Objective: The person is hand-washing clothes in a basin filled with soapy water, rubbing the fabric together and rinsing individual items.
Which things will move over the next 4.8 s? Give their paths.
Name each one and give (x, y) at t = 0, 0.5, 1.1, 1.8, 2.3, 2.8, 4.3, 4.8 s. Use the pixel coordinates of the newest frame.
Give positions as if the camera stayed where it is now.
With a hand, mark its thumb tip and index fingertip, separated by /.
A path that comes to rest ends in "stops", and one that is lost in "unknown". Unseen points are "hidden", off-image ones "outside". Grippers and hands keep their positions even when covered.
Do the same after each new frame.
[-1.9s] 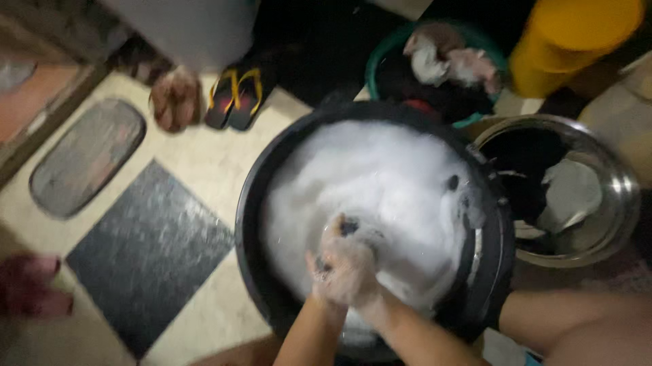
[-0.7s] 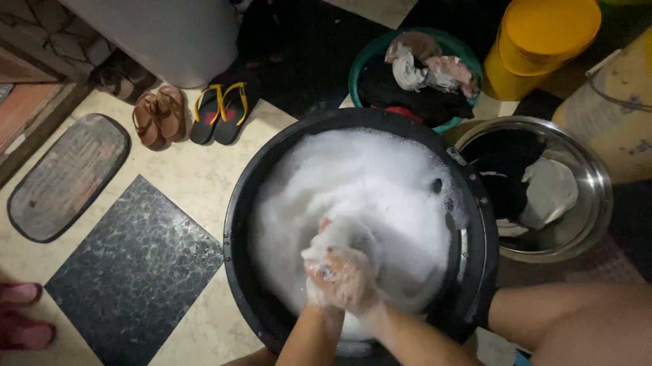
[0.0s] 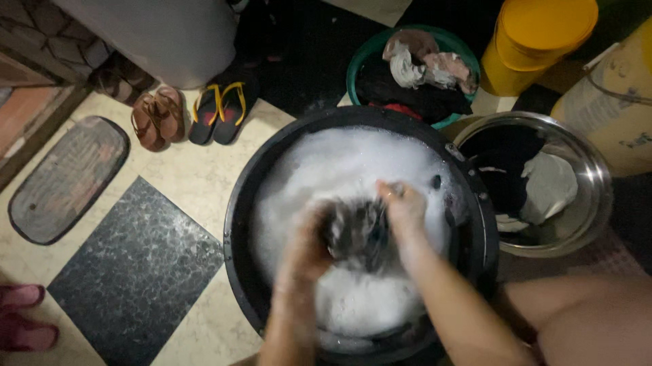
dark gray garment: (357, 234) (332, 218) (352, 241) (355, 252) (348, 234) (370, 234) (363, 219) (327, 224)
left hand: (314, 209)/(339, 211) (278, 206)/(330, 200) (313, 238)/(333, 222) (329, 219)/(347, 223) (350, 274)/(352, 279) (344, 225)/(357, 228) (321, 226)/(345, 222) (272, 229)/(299, 211)
right hand: (375, 185)/(380, 192) (372, 229)/(360, 202) (306, 260)/(308, 246) (353, 216)/(357, 216) (382, 239)/(383, 238) (376, 243)/(377, 242) (402, 194)/(396, 186) (358, 230)/(361, 213)

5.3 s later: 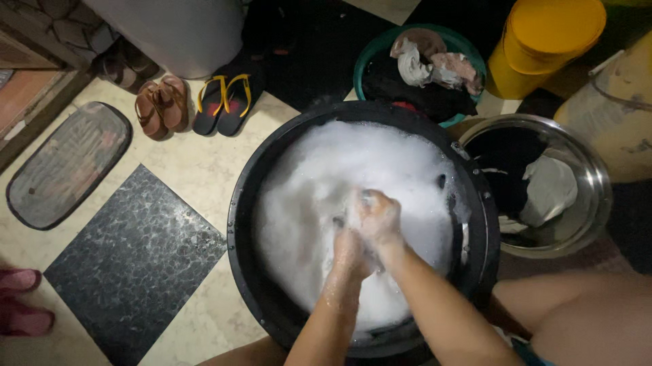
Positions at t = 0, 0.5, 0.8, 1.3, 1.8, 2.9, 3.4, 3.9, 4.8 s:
dark gray garment: (359, 232) (369, 232) (355, 222) (341, 229) (340, 222) (344, 222) (348, 221) (364, 224) (343, 231)
left hand: (350, 212)/(369, 214) (323, 206)/(347, 212) (321, 207)/(346, 208) (313, 219)/(330, 214) (346, 209)/(364, 206) (298, 210)/(329, 200) (341, 212)/(356, 214) (330, 205)/(346, 208) (325, 215)/(341, 211)
right hand: (351, 198)/(356, 197) (390, 193)/(391, 198) (373, 237)/(370, 211) (321, 247)/(318, 228) (349, 203)/(347, 211) (369, 210)/(356, 195) (344, 199)/(349, 204) (392, 199)/(392, 199) (324, 257)/(325, 230)

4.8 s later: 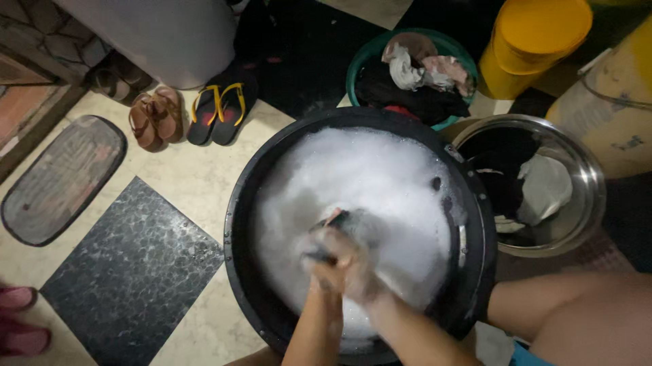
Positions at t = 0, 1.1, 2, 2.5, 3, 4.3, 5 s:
dark gray garment: (338, 236) (353, 218) (331, 232) (353, 245) (359, 231) (353, 230) (359, 250)
left hand: (320, 220)/(336, 215) (327, 216)/(350, 204) (347, 220)/(364, 217) (348, 218)/(359, 219) (317, 211)/(356, 211) (312, 222)/(336, 219) (356, 237)/(359, 236)
right hand: (319, 262)/(320, 235) (384, 211)/(383, 186) (343, 216)/(343, 209) (359, 213)/(360, 213) (373, 223)/(365, 220) (387, 184)/(396, 185) (365, 242)/(361, 234)

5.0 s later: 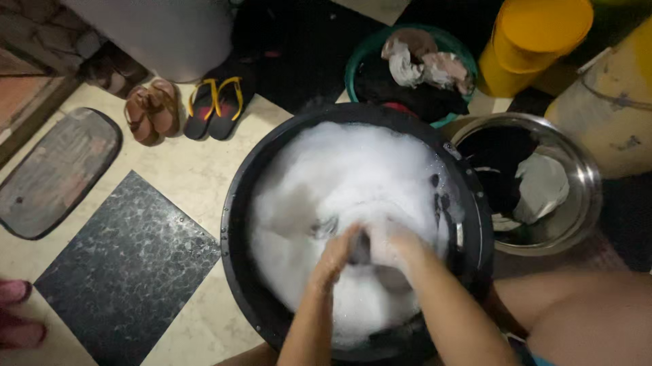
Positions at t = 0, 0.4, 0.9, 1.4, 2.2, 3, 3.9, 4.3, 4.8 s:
dark gray garment: (359, 246) (357, 225) (352, 234) (364, 246) (337, 229) (349, 238) (340, 233) (354, 235) (362, 238)
left hand: (355, 233)/(359, 231) (268, 210)/(303, 192) (343, 213)/(360, 214) (341, 217)/(356, 220) (301, 218)/(331, 210) (322, 227)/(353, 215) (316, 213)/(339, 211) (342, 212)/(363, 215) (334, 207)/(357, 215)
right hand: (364, 238)/(360, 230) (378, 206)/(375, 197) (340, 208)/(348, 213) (370, 203)/(382, 212) (339, 236)/(342, 213) (347, 220)/(353, 219) (337, 249)/(336, 223) (341, 202)/(353, 196) (376, 187)/(385, 189)

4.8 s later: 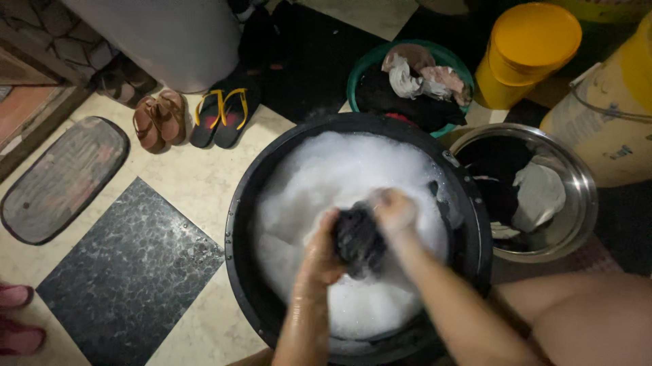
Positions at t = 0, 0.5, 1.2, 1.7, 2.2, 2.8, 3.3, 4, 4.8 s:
dark gray garment: (359, 240) (340, 225) (338, 225) (366, 231) (355, 239) (344, 239) (348, 238) (364, 237) (332, 234)
left hand: (332, 209)/(354, 217) (266, 209)/(303, 194) (323, 217)/(347, 219) (337, 219)/(348, 219) (343, 219)/(349, 225) (325, 235)/(341, 229) (331, 227)/(347, 224) (317, 212)/(353, 213) (325, 225)/(350, 221)
right hand: (372, 191)/(381, 193) (373, 227)/(377, 216) (318, 206)/(324, 200) (387, 196)/(394, 202) (371, 247)/(365, 216) (320, 251)/(315, 232) (335, 242)/(320, 251) (381, 246)/(379, 227) (320, 233)/(329, 224)

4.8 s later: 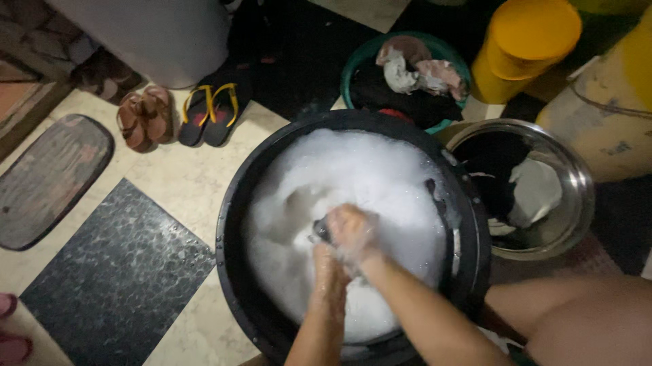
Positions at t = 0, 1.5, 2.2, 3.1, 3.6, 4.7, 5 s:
dark gray garment: (330, 234) (335, 245) (337, 237) (347, 238) (333, 254) (355, 241) (350, 236)
left hand: (323, 225)/(348, 220) (327, 243)/(344, 236) (306, 225)/(305, 224) (347, 246)/(347, 229) (325, 234)/(339, 224) (326, 229)/(350, 225) (282, 224)/(324, 211)
right hand: (317, 233)/(327, 225) (329, 240)/(331, 221) (381, 248)/(381, 240) (360, 242)/(354, 217) (315, 258)/(318, 246) (379, 240)/(370, 217) (380, 247)/(376, 229)

